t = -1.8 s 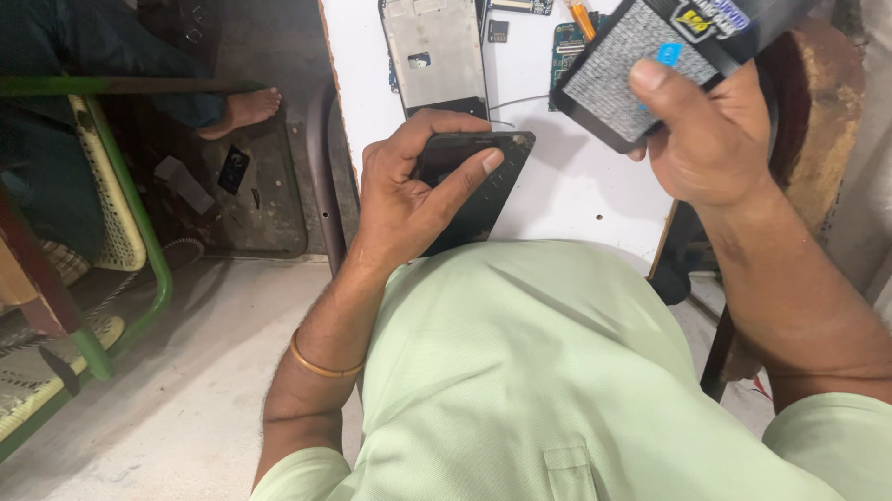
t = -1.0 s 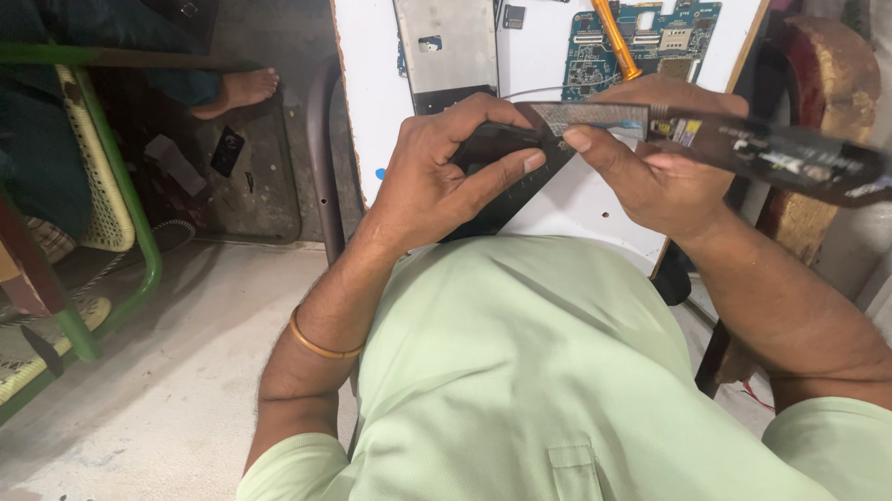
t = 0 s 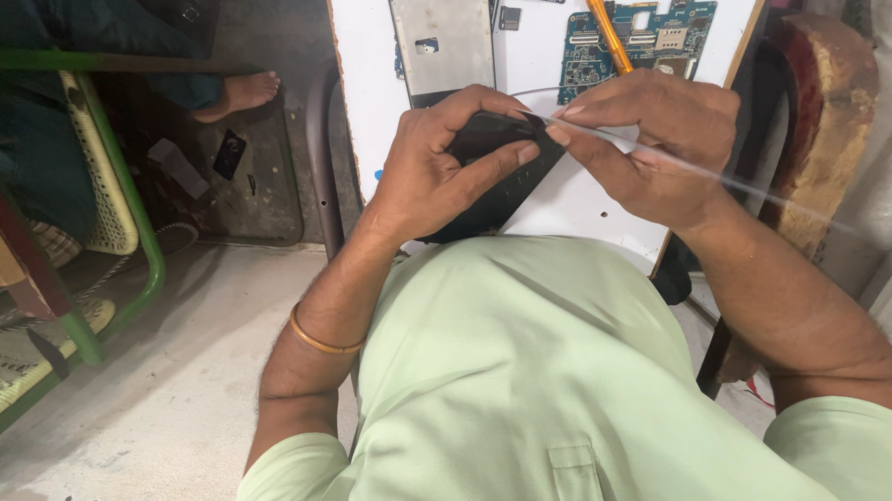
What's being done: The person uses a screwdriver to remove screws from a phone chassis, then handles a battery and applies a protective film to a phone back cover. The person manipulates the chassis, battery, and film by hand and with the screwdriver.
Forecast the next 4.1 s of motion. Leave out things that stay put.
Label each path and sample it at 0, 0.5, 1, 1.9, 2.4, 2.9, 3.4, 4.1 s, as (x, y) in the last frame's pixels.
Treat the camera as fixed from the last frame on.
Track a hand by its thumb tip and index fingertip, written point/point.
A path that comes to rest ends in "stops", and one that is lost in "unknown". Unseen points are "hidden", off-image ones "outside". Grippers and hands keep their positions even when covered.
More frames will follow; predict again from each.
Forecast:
black phone with cracked screen: (493, 174) (476, 180) (503, 167) (512, 168) (511, 168) (503, 186) (505, 182) (510, 175)
printed screen protector film sheet: (704, 173) (652, 211) (738, 73) (725, 153) (723, 159) (675, 200) (689, 194) (681, 50)
left hand: (531, 150)/(522, 117) (512, 145)/(512, 113) (542, 139)/(533, 104) (551, 141)/(542, 107) (551, 141)/(546, 108) (540, 142)/(543, 104) stops
right hand: (553, 129)/(574, 113) (560, 180)/(575, 131) (612, 107)/(634, 64) (584, 111)/(604, 92) (588, 113)/(604, 94) (575, 142)/(585, 108) (589, 158)/(593, 107) (588, 120)/(605, 77)

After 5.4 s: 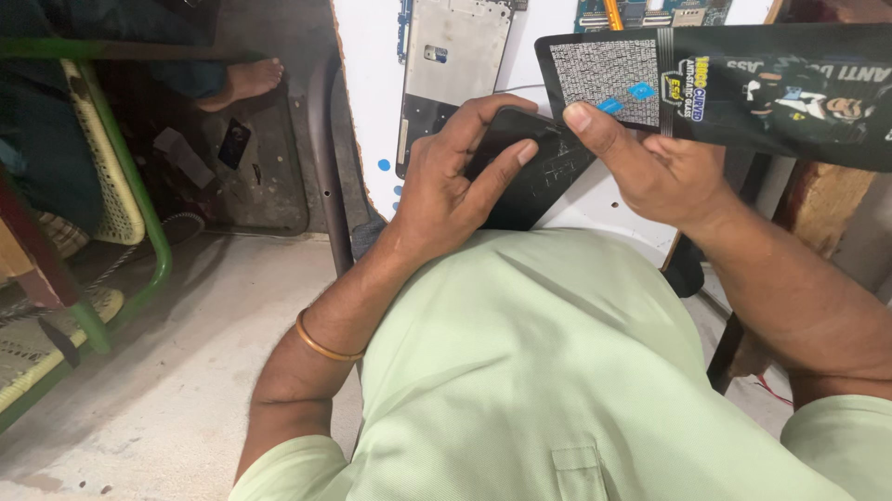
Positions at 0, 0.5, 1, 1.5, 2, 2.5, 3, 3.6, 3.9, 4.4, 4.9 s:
black phone with cracked screen: (521, 167) (519, 163) (524, 165) (525, 162) (499, 163) (520, 172) (524, 168) (525, 160) (519, 153) stops
printed screen protector film sheet: (725, 86) (716, 70) (714, 73) (715, 75) (752, 68) (737, 82) (730, 121) (726, 93) (711, 109) (704, 125) (703, 127)
left hand: (528, 149)/(527, 106) (519, 144)/(521, 102) (519, 146)/(523, 108) (519, 146)/(523, 104) (484, 142)/(470, 90) (514, 156)/(511, 104) (527, 152)/(524, 101) (516, 137)/(517, 79) (515, 126)/(516, 68) stops
right hand: (580, 117)/(581, 107) (578, 114)/(579, 104) (585, 121)/(583, 102) (588, 125)/(590, 100) (617, 109)/(632, 87) (588, 128)/(595, 100) (577, 124)/(590, 101) (578, 112)/(581, 88) (568, 110)/(583, 84) (567, 107)/(586, 95) (565, 109)/(581, 97)

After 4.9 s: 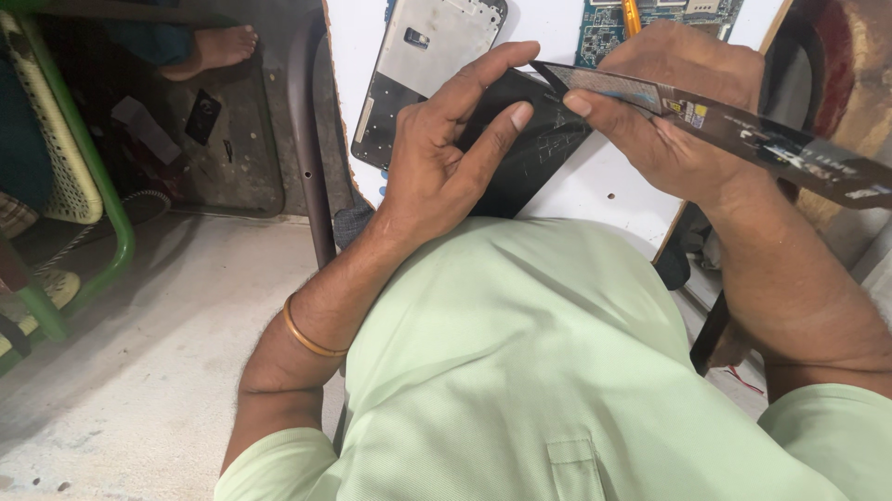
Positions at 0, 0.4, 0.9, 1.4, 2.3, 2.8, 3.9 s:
black phone with cracked screen: (521, 145) (524, 144) (525, 129) (520, 128) (542, 144) (545, 145) (550, 138)
printed screen protector film sheet: (718, 125) (725, 110) (765, 113) (769, 92) (844, 41) (790, 103) (782, 104)
left hand: (521, 114)/(525, 54) (527, 108)/(531, 44) (561, 69)/outside (543, 73)/(555, 5) (528, 105)/(528, 58) (546, 109)/(552, 57) (552, 106)/(558, 54)
right hand: (574, 101)/(591, 89) (581, 98)/(593, 71) (626, 70)/(642, 53) (606, 90)/(613, 72) (679, 79)/(679, 44) (619, 102)/(646, 71) (617, 88)/(641, 65)

